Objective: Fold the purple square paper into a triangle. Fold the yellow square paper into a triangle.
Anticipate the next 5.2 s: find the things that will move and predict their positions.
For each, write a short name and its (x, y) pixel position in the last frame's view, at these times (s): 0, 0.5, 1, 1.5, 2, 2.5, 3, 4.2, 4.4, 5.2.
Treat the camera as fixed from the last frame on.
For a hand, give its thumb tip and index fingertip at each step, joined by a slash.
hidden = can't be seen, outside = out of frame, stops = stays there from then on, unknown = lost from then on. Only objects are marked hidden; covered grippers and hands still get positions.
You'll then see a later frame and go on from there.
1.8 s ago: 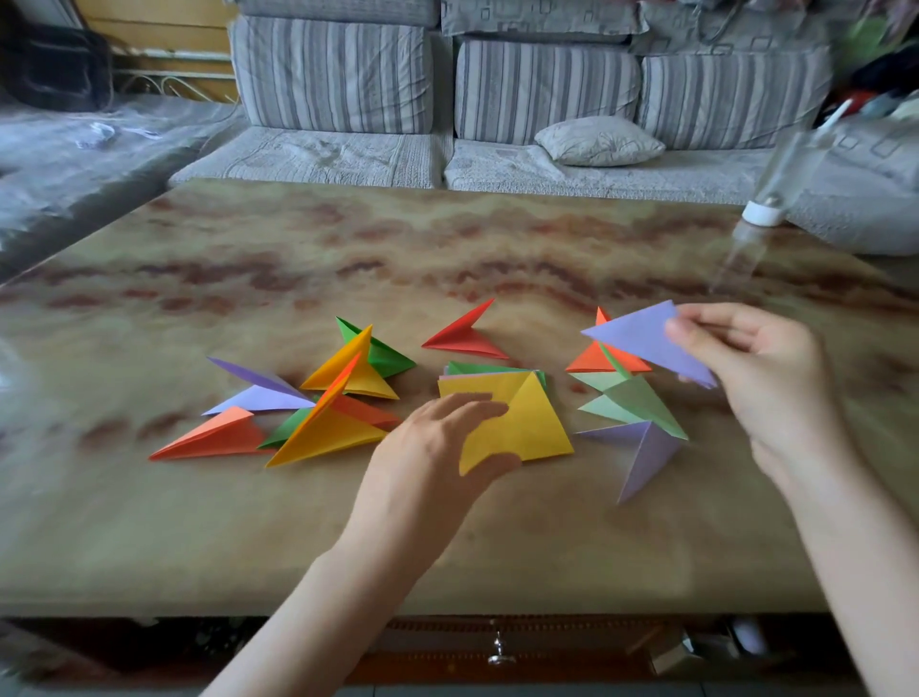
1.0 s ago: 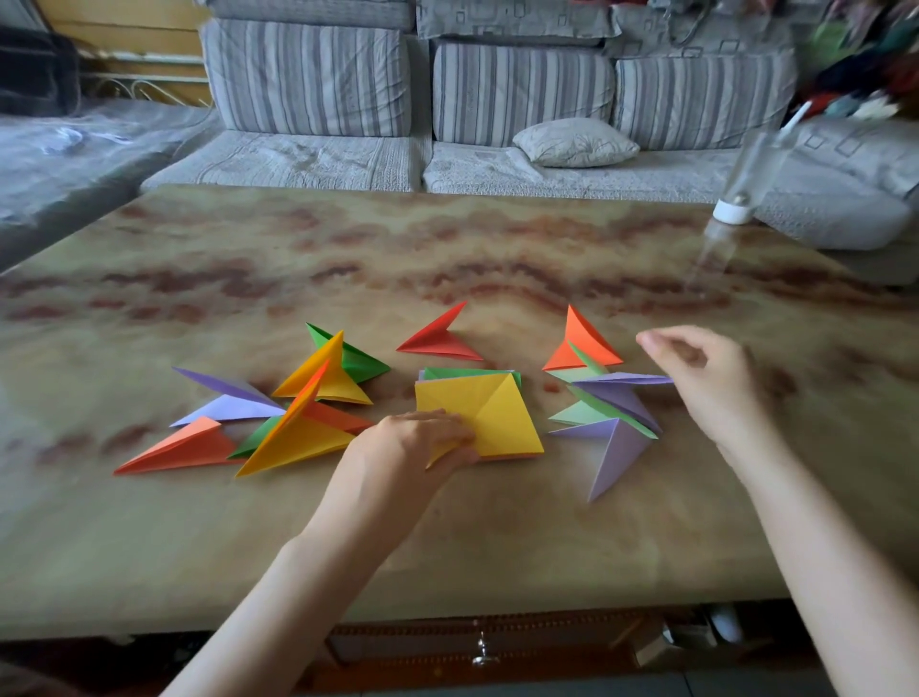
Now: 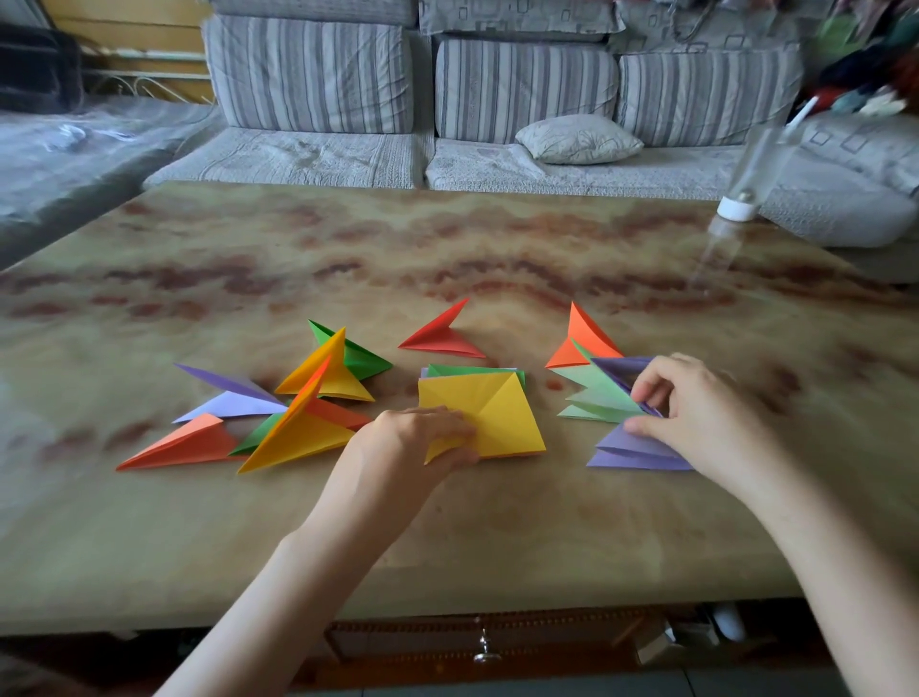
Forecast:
yellow square paper: (487, 417) (477, 406) (462, 396) (479, 372) (497, 399) (494, 393) (478, 410) (555, 381) (577, 370) (475, 402)
lavender folded paper piece: (635, 451) (645, 453) (667, 457) stops
left hand: (476, 449)/(478, 423) (455, 421)/(460, 404) (424, 352)/(438, 349) (434, 385)/(455, 378) (482, 412)/(463, 357) (466, 399)/(448, 400) (412, 363)/(434, 364) (492, 448)/(499, 458) (487, 457)/(493, 469) (449, 402)/(453, 387)
right hand: (624, 428)/(637, 409) (515, 447)/(498, 395) (506, 396)/(494, 397) (493, 401)/(510, 403) (501, 378)/(511, 370) (505, 377)/(505, 374) (469, 417)/(472, 402) (534, 358)/(535, 370) (561, 345)/(558, 351) (554, 431)/(481, 411)

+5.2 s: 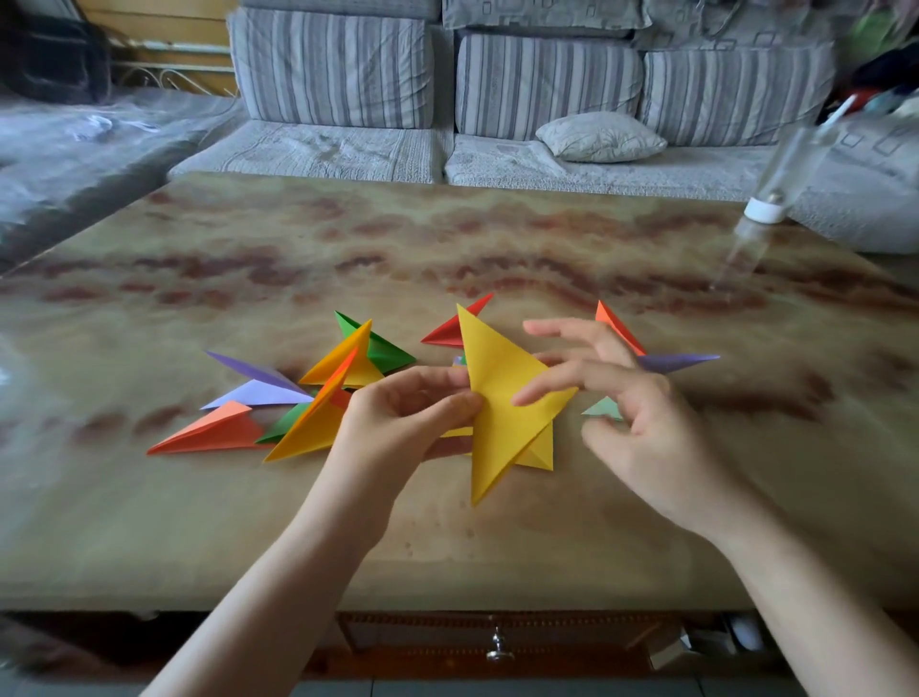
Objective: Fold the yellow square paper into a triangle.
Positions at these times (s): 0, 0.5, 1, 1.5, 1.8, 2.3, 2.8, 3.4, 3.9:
yellow square paper: (505, 398) (525, 370) (523, 395) (493, 422) (496, 448) (489, 440) (468, 432) (510, 436) (564, 402)
left hand: (479, 397)/(482, 382) (489, 384)/(507, 387) (488, 385)/(498, 375) (495, 386)/(499, 370) (505, 409)/(517, 379) (496, 404)/(485, 370) (474, 394)/(452, 355) (506, 405)/(503, 405) (496, 417)/(504, 423)
right hand: (585, 430)/(513, 407) (529, 385)/(535, 381) (513, 408)/(505, 399) (529, 398)/(514, 378) (518, 422)/(514, 416) (528, 421)/(530, 426) (558, 406)/(560, 413) (510, 410)/(512, 406) (557, 363)/(562, 365)

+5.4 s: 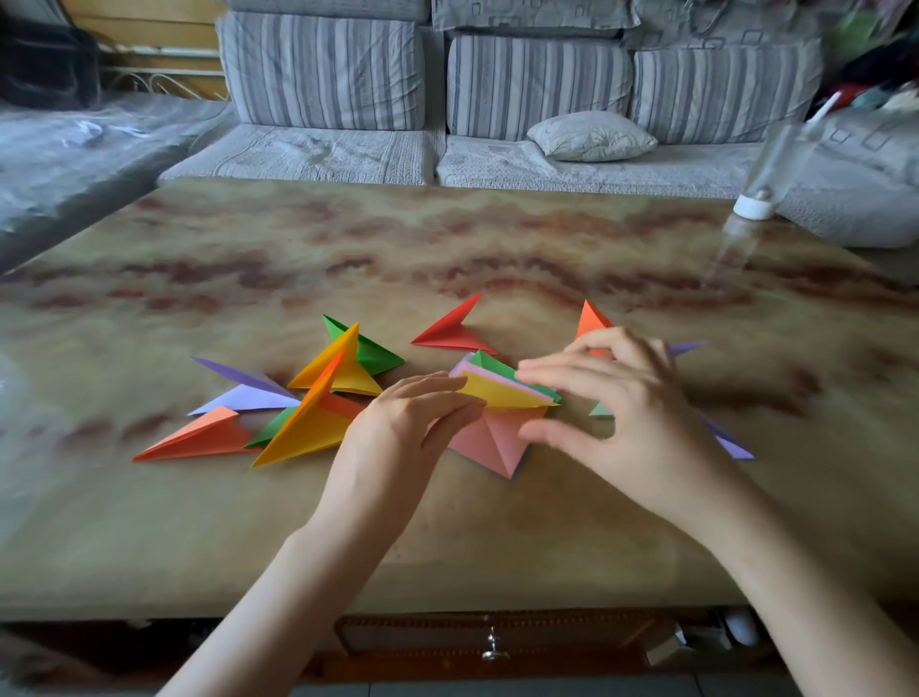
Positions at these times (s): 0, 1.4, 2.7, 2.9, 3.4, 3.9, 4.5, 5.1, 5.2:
yellow square paper: (501, 394) (494, 387) (496, 406) (484, 394) (485, 390) (480, 391) (503, 402) (522, 383) (551, 364)
left hand: (471, 411)/(485, 404) (500, 406)/(492, 384) (507, 436)/(494, 419) (496, 422)/(484, 414) (490, 425)/(478, 415) (479, 425)/(468, 406) (491, 427)/(483, 421) (444, 390)/(469, 360) (421, 373)/(444, 346)
right hand: (522, 418)/(515, 372) (511, 377)/(536, 350) (505, 388)/(515, 382) (499, 417)/(503, 414) (505, 432)/(504, 442) (535, 430)/(497, 387) (512, 423)/(524, 420) (527, 401)/(533, 398) (546, 377)/(546, 376)

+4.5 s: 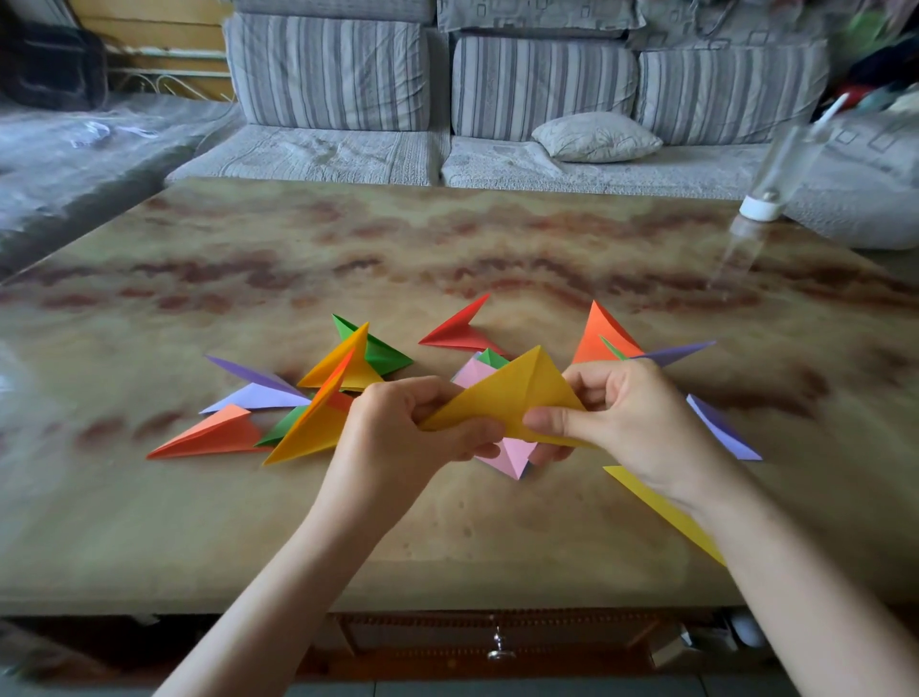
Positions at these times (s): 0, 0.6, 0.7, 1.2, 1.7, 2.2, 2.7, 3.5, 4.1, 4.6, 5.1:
yellow square paper: (517, 401) (536, 382) (564, 364) (513, 380) (506, 397) (524, 387) (532, 435) (495, 440) (504, 441) (518, 419) (533, 414)
left hand: (502, 427)/(493, 420) (455, 389)/(480, 360) (432, 372)/(455, 346) (474, 386)/(483, 383) (479, 399)/(489, 385) (500, 398)/(509, 384) (508, 432)/(519, 406) (504, 411)/(502, 402) (508, 410)/(510, 413) (504, 411)/(509, 413) (495, 423)/(502, 428)
right hand: (523, 423)/(535, 420) (538, 401)/(543, 398) (557, 377)/(556, 376) (526, 368)/(516, 385) (521, 422)/(514, 414) (529, 391)/(540, 361) (538, 377)/(531, 375) (522, 410)/(519, 404) (506, 407)/(513, 410) (522, 389)/(528, 396) (538, 391)/(537, 383)

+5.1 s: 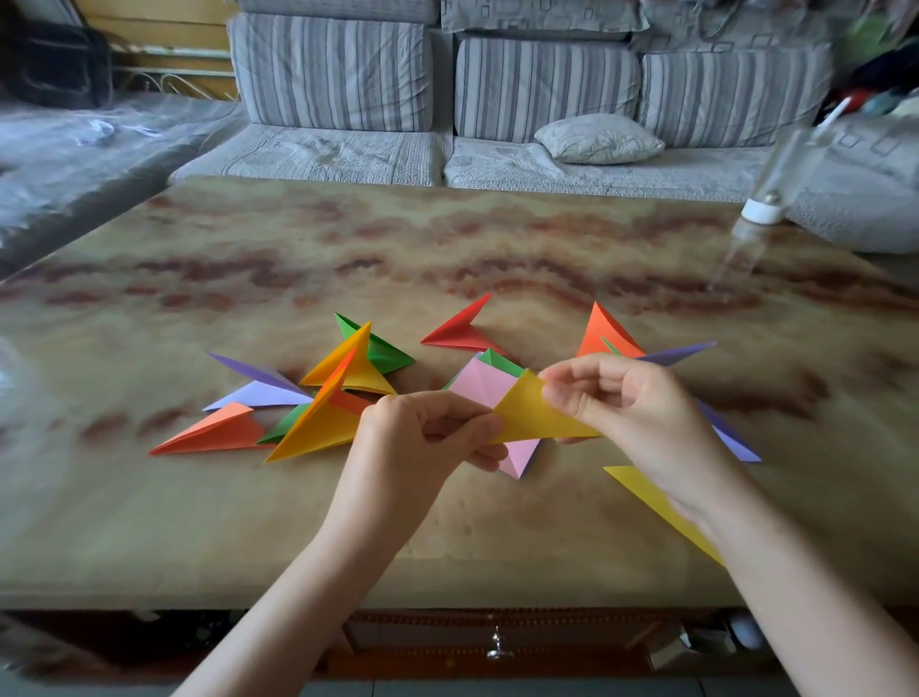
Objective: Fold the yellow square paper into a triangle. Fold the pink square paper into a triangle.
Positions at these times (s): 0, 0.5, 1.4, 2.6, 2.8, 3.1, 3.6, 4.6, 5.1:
yellow square paper: (534, 412) (502, 455) (594, 399) (670, 383) stops
pink square paper: (485, 388) (485, 388) (485, 388) (495, 415) (500, 416) (495, 413) (494, 404) (501, 388) (521, 366)
left hand: (496, 422)/(503, 427) (517, 413)/(514, 409) (502, 419)/(493, 386) (456, 426)/(455, 369) (451, 406)/(450, 379) (448, 391)/(446, 381) (448, 367)/(443, 365) (462, 372)/(467, 365) (521, 385)/(506, 362)
right hand: (539, 391)/(538, 382) (493, 440)/(502, 439) (606, 399)/(616, 395) (670, 368)/(655, 377) (616, 359)/(608, 366) (536, 410)/(529, 404) (523, 416)/(512, 406) (543, 446)/(504, 400) (541, 376)/(548, 365)

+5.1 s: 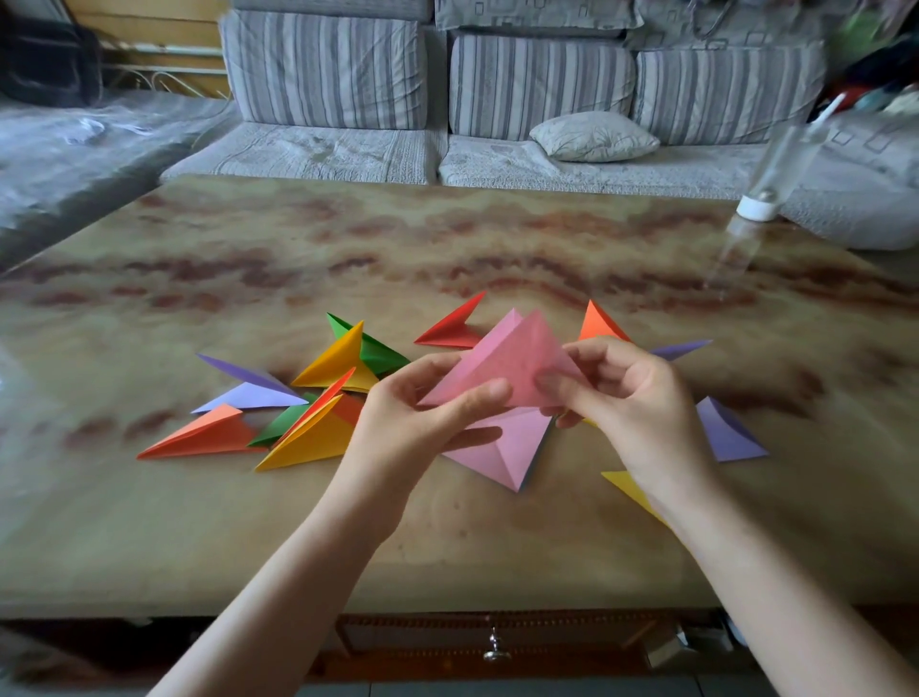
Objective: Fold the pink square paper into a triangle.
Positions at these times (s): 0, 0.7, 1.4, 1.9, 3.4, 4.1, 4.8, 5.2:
pink square paper: (513, 366) (515, 375) (503, 371) (517, 371) (464, 350) (503, 379) (506, 404) (523, 453)
left hand: (515, 385)/(500, 361) (496, 385)/(498, 373) (503, 400)/(488, 398) (431, 357)/(435, 345) (456, 373)/(445, 383) (486, 400)/(515, 410) (495, 396)/(495, 383) (512, 421)/(523, 411)
right hand: (535, 376)/(542, 365) (539, 365)/(545, 374) (505, 416)/(507, 398) (510, 420)/(517, 407) (529, 427)/(537, 396) (527, 411)/(519, 411) (503, 400)/(512, 389) (525, 393)/(521, 392)

